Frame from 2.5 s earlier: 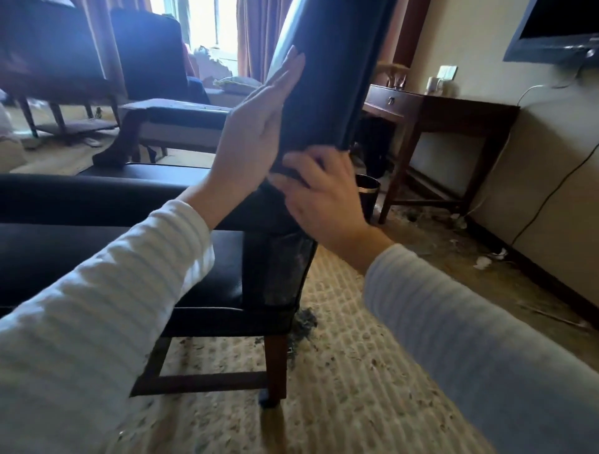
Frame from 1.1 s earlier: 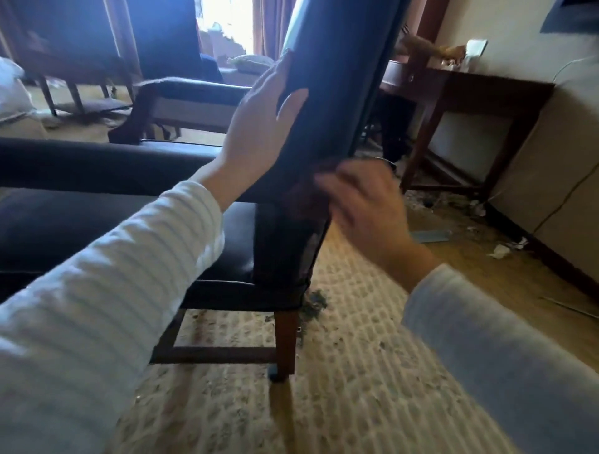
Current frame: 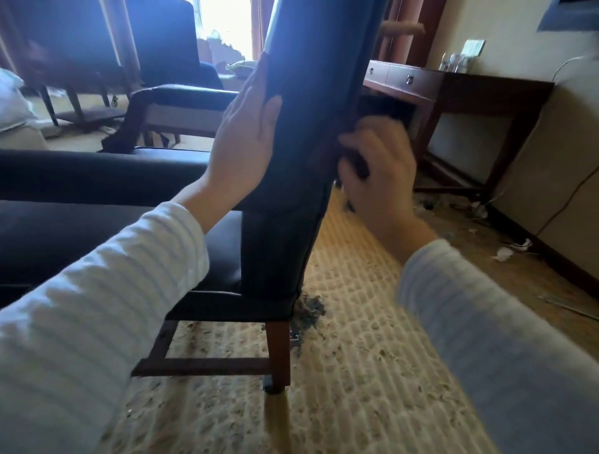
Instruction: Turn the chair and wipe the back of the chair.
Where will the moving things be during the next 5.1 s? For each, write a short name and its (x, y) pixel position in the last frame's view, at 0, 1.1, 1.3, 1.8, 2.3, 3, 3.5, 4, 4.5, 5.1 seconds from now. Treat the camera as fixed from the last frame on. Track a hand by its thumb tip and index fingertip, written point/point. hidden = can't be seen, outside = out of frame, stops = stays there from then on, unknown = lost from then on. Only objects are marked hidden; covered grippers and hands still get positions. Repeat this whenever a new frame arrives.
maroon cleaning cloth: (344, 157) (287, 181) (277, 238) (285, 220) outside outside outside (379, 11) outside outside
left hand: (275, 94)/(260, 55) (280, 101)/(271, 63) (279, 102)/(269, 62) (276, 105)/(259, 69) (286, 75)/(292, 111) outside outside outside/(367, 17) outside outside
right hand: (348, 155)/(344, 146) (288, 191)/(275, 186) (279, 246)/(270, 245) (302, 206)/(293, 186) outside outside outside (368, 7)/(371, 11) outside outside

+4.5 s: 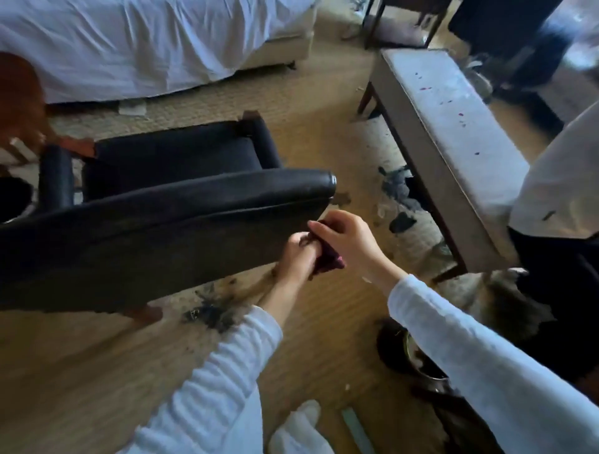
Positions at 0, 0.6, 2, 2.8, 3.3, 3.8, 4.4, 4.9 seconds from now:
maroon cleaning cloth: (326, 256) (285, 189) (320, 177) (311, 176) (301, 180) (280, 207) (228, 253) (247, 253)
left hand: (321, 246)/(335, 247) (251, 169)/(247, 168) (301, 162)/(287, 176) (323, 173)/(298, 172) (318, 168)/(290, 170) (299, 190)/(266, 195) (236, 247)/(209, 253) (253, 255)/(241, 266)
right hand: (309, 220)/(318, 231) (281, 150)/(289, 152) (266, 153)/(270, 162) (313, 166)/(292, 171) (320, 185)/(277, 174) (294, 211)/(254, 193) (251, 255)/(211, 238) (254, 263)/(227, 242)

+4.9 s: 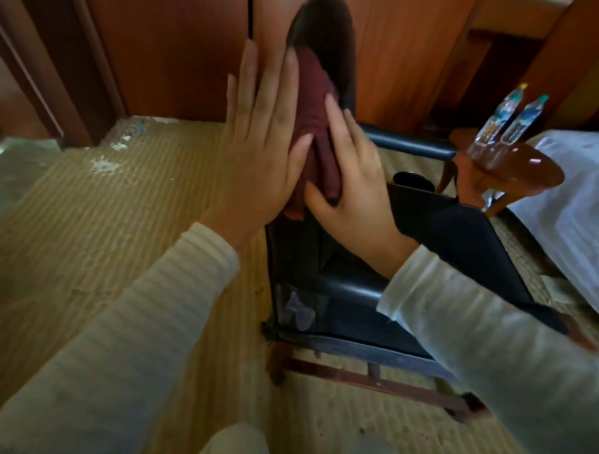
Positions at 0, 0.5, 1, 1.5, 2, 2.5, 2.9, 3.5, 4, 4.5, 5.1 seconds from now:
maroon cleaning cloth: (312, 131) (296, 204) (305, 285) (212, 264) (294, 287) (293, 323) (245, 290) (319, 311) (280, 313) (293, 326) (298, 344)
left hand: (304, 118)/(281, 55) (305, 214)/(294, 174) (293, 284)/(290, 259) (185, 235)/(197, 226) (284, 273)/(292, 248) (287, 330)/(313, 311) (247, 280)/(241, 273) (305, 314)/(313, 306) (269, 312)/(270, 299) (281, 340)/(284, 330) (291, 335)/(289, 323)
right hand: (300, 175)/(334, 96) (318, 234)/(320, 194) (328, 239)/(328, 202) (329, 242)/(332, 204) (334, 252)/(336, 217) (335, 274)/(334, 241) (338, 280)/(335, 254) (344, 287)/(350, 259) (341, 298)/(354, 258) stops

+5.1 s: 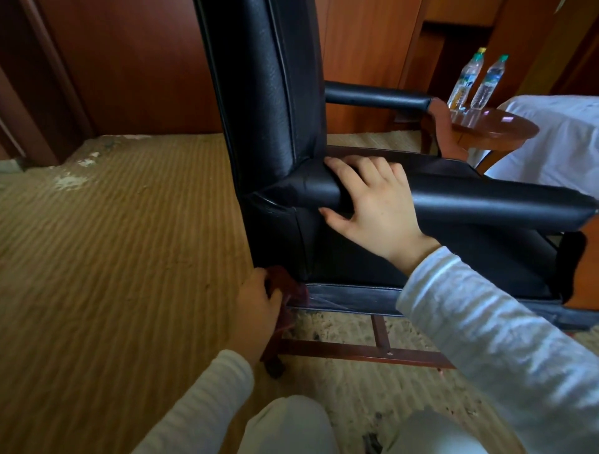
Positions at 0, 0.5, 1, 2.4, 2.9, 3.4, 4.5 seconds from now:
maroon cleaning cloth: (285, 295) (338, 282) (245, 314) (357, 313) (292, 303) (367, 312) (415, 309)
left hand: (274, 285)/(271, 272) (332, 302)/(326, 283) (246, 306)/(249, 307) (348, 313)/(351, 317) (287, 307)/(292, 314) (364, 315)/(372, 308) (362, 308)/(369, 290)
right hand: (324, 204)/(333, 156) (323, 202)/(333, 155) (324, 203)/(335, 157) (324, 203)/(336, 156) (322, 209)/(334, 160) (370, 294)/(368, 280) (419, 310)/(414, 302)

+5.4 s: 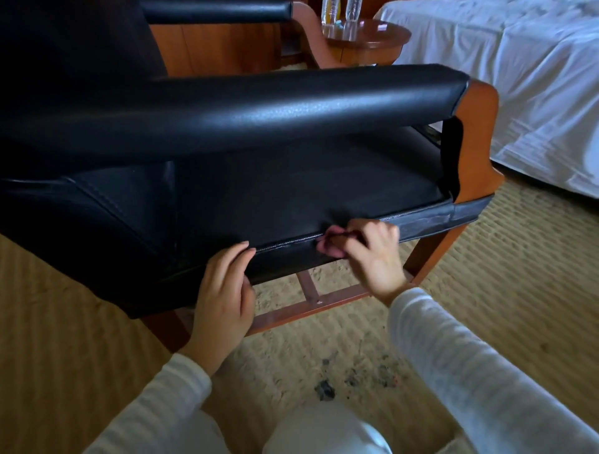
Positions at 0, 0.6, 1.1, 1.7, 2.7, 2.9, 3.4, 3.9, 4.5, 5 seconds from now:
maroon cleaning cloth: (335, 242) (319, 241) (429, 236) (469, 209) (456, 208) (422, 214) (422, 183) (216, 242) (292, 175) hidden
left hand: (244, 275)/(252, 248) (291, 233)/(296, 204) (317, 241)/(324, 225) (317, 240)/(325, 227) (315, 245)/(324, 230) (308, 248)/(318, 231) (241, 281)/(253, 252) (205, 262)/(205, 220) (289, 191)/(303, 174) unknown
right hand: (342, 242)/(335, 236) (306, 259)/(301, 257) (430, 238)/(430, 233) (457, 222)/(457, 207) (443, 228)/(444, 205) (411, 241)/(405, 212) (425, 202)/(421, 172) (211, 264)/(202, 265) (299, 125)/(272, 147) unknown

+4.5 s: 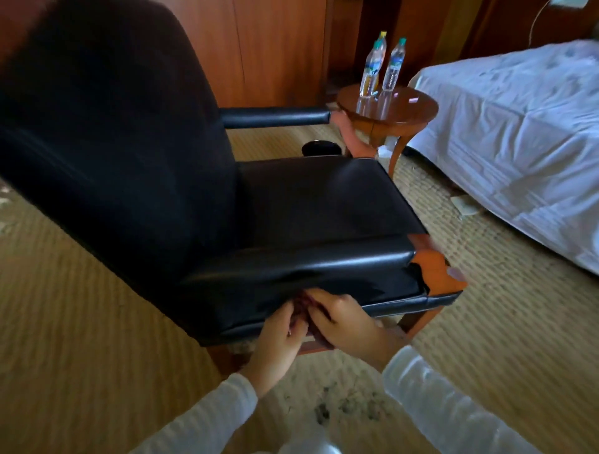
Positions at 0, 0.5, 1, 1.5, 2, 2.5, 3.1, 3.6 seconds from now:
maroon cleaning cloth: (303, 314) (402, 138) outside outside outside outside (506, 15) (433, 81)
left hand: (302, 314)/(310, 308) (366, 124)/(367, 135) outside outside outside outside outside/(480, 4) (425, 77)/(425, 79)
right hand: (307, 304)/(296, 295) (441, 109)/(419, 108) outside outside outside outside (518, 10)/(508, 6) (438, 80)/(443, 71)

